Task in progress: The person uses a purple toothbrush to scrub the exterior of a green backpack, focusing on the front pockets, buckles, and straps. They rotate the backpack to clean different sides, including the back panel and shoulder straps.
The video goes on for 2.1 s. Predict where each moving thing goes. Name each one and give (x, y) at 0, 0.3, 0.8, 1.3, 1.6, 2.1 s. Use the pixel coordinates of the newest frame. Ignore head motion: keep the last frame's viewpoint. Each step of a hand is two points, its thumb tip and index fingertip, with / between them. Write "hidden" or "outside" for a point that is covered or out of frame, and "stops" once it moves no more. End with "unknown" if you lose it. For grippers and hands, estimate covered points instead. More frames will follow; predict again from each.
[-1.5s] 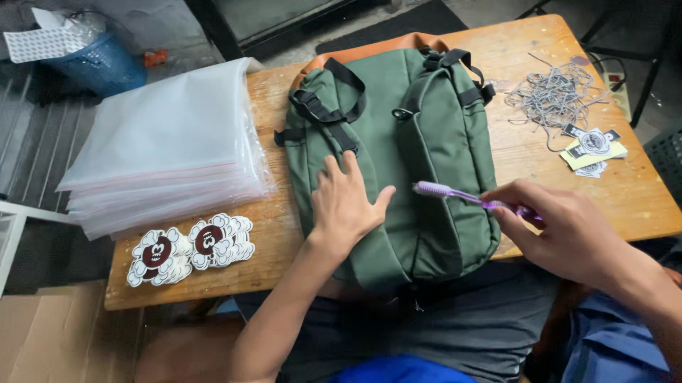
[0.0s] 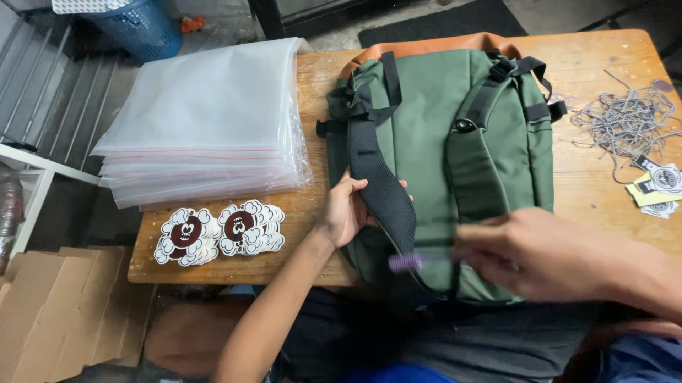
purple toothbrush: (439, 259) (471, 201) (423, 201) (452, 277) (521, 174) (499, 275)
left hand: (368, 186)/(378, 173) (400, 190)/(372, 161) (377, 139)/(374, 118) (384, 145)/(378, 115) (453, 193)/(464, 164) (445, 189)/(459, 171)
right hand: (481, 271)/(473, 272) (507, 225)/(495, 213) (444, 202)/(440, 199) (484, 268)/(494, 273) (541, 203)/(538, 200) (543, 276)/(533, 283)

